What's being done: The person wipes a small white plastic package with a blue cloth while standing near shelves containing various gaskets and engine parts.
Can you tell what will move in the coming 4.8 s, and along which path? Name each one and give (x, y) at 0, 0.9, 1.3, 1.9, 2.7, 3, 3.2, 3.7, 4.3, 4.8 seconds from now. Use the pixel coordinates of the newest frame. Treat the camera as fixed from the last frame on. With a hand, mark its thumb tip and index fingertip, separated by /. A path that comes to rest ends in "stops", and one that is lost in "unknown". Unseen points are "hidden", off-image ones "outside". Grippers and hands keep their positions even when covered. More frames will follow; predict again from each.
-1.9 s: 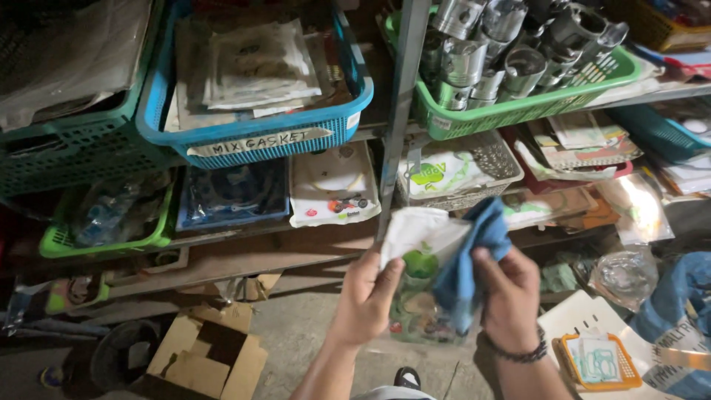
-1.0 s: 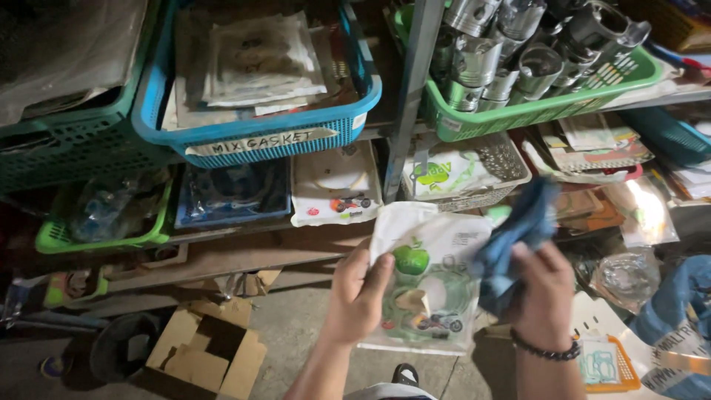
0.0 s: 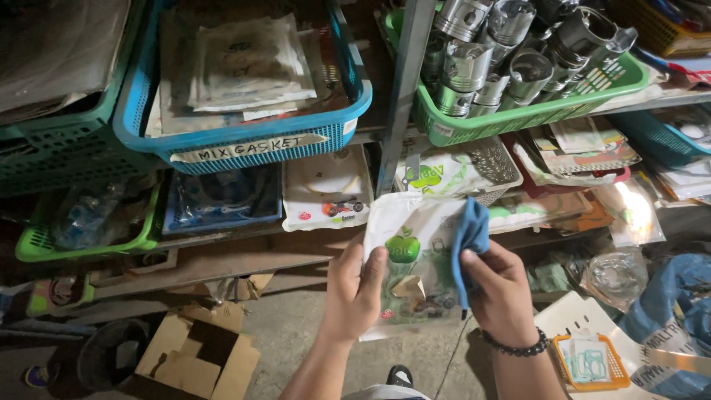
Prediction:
white plastic package with green apple logo: (418, 264) (400, 259) (409, 269) (400, 251) (491, 239) (500, 254) (512, 253) (485, 246) (467, 257) (461, 248)
blue cloth: (471, 244) (449, 270) (452, 259) (444, 292) (460, 322) (522, 299) (492, 294) (463, 291) (463, 273) (456, 276)
left hand: (381, 251)/(384, 262) (368, 253)/(374, 247) (376, 257)/(373, 276) (369, 241)/(376, 243) (454, 278)/(478, 204) (452, 261)/(536, 217) (463, 251)/(546, 211) (451, 233)/(518, 208) (445, 227)/(501, 211) (418, 236)/(474, 226)
right hand: (464, 261)/(457, 247) (464, 269)/(465, 283) (454, 268)/(449, 249) (448, 289)/(445, 284) (464, 332)/(468, 318) (535, 308)/(535, 278) (504, 304)/(504, 289) (438, 328)/(439, 308) (465, 278)/(457, 270) (466, 281)/(460, 269)

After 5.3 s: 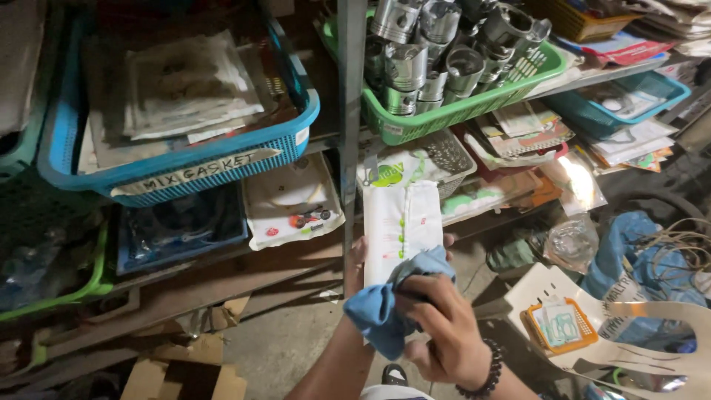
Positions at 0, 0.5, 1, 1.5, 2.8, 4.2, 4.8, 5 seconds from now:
white plastic package with green apple logo: (403, 251) (403, 264) (405, 258) (380, 255) (364, 253) (338, 257) (350, 268) (334, 238)
blue cloth: (391, 302) (418, 289) (403, 283) (383, 273) (359, 299) (358, 283) (367, 278) (348, 309)
left hand: (362, 243)/(424, 209) (365, 251)/(413, 232) (359, 254)/(391, 251) (336, 247)/(402, 213) (321, 233)/(377, 210) (314, 261)/(361, 237) (332, 261)/(368, 237) (350, 266)/(343, 219)
right hand: (401, 329)/(392, 305) (421, 291)/(425, 289) (405, 297)/(405, 297) (383, 294)/(369, 275) (366, 322)/(357, 310) (341, 312)/(330, 280) (349, 289)/(343, 246) (354, 337)/(346, 265)

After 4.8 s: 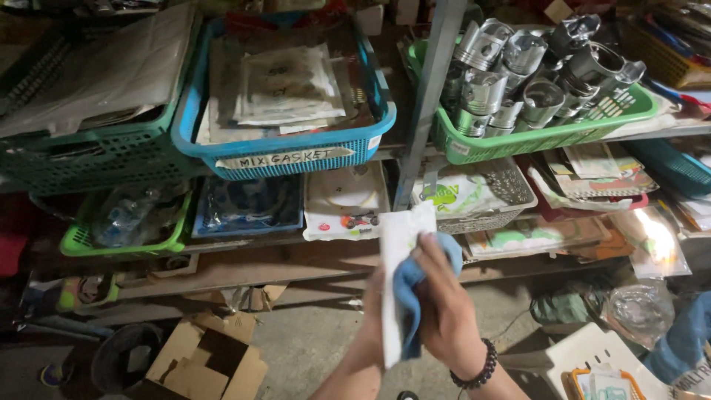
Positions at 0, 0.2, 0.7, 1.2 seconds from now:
white plastic package with green apple logo: (402, 278) (392, 244) (390, 208) (385, 188)
blue cloth: (420, 287) (398, 311) (439, 262) (432, 249)
left hand: (386, 268)/(423, 251) (404, 274)/(402, 229) (390, 247)/(360, 203) (365, 248)/(346, 207)
right hand: (400, 295)/(400, 252) (401, 340)/(402, 269) (441, 249)/(456, 217) (440, 226)/(450, 201)

